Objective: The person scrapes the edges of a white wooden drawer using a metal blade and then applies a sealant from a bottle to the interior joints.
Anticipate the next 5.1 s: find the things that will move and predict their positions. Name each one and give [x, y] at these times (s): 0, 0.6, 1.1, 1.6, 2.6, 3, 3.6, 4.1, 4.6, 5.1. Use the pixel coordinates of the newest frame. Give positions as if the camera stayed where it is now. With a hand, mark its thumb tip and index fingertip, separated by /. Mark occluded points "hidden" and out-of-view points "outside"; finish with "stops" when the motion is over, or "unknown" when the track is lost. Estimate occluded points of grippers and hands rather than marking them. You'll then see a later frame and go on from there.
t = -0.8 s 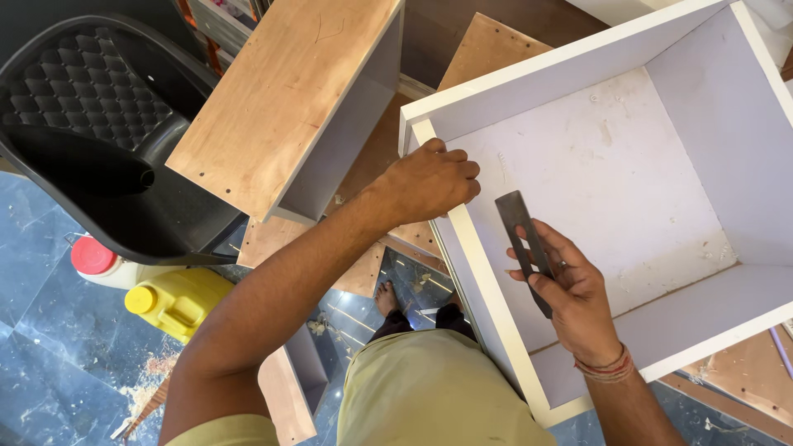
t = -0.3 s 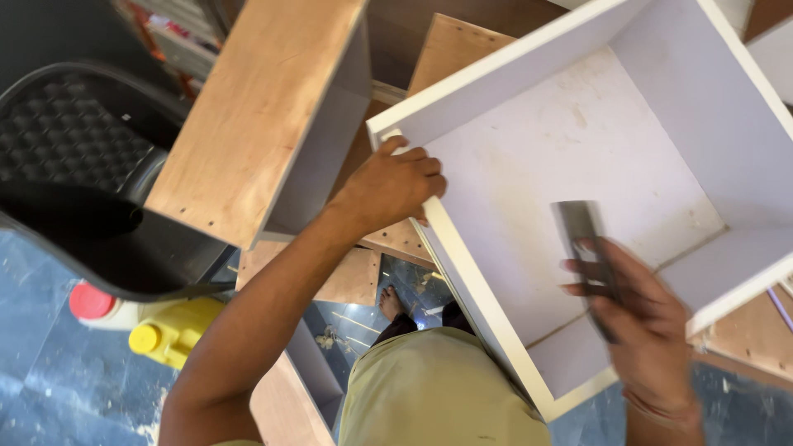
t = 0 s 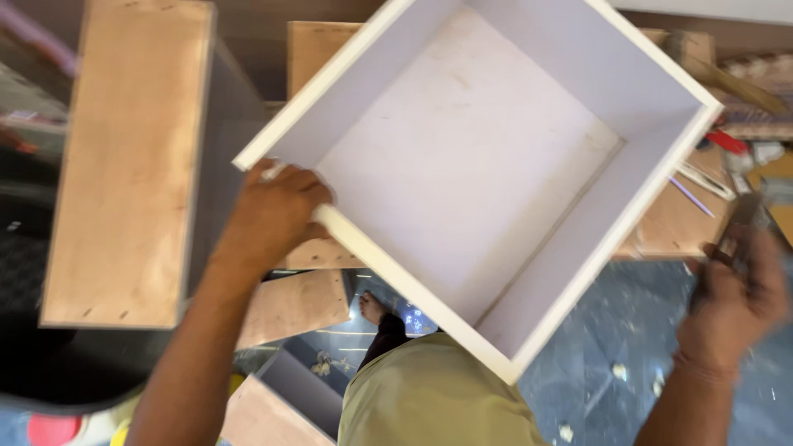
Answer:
dark slotted metal blade: [731, 242] [641, 212] [655, 222] [655, 222] [655, 222] [655, 222] [655, 222] [655, 222] [655, 222] hidden
white utility knife: [704, 181] [704, 181] [704, 145] [653, 205] [381, 243] [336, 217] [383, 251] [368, 249] [349, 233] [324, 221]
left hand: [323, 235]/[326, 203] [346, 261]/[345, 209] [376, 351]/[345, 324] [334, 272]/[290, 250] [266, 152]/[247, 139] [261, 152]/[245, 136] stops
right hand: [707, 269]/[730, 236] [616, 231]/[616, 212] [699, 157]/[702, 141] [670, 160]/[636, 204] [384, 205]/[414, 226] [333, 175]/[370, 199] [383, 215]/[415, 233] [364, 207]/[400, 228] [343, 188]/[381, 212] [314, 176]/[360, 200]

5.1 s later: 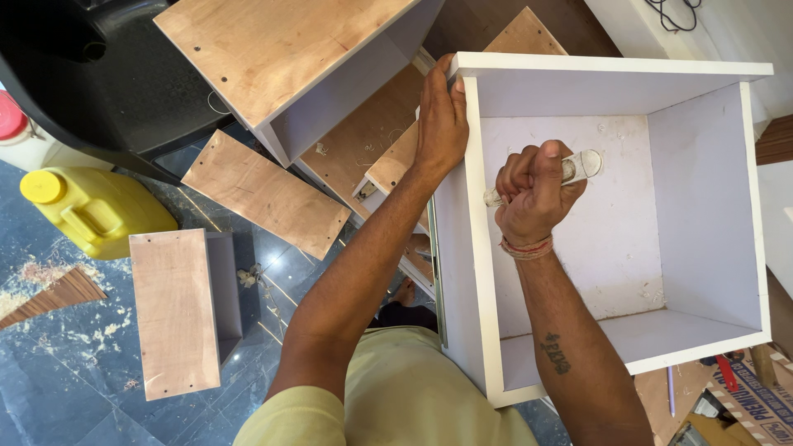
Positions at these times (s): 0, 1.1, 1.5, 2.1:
white utility knife: [546, 178] [545, 151] [544, 135] [536, 91]
left hand: [460, 80]/[450, 57] [492, 123]/[449, 62] [489, 177]/[447, 63] [486, 145]/[445, 59]
right hand: [552, 142]/[543, 187] [552, 112]/[535, 150] [551, 93]/[537, 140] [544, 48]/[529, 96]

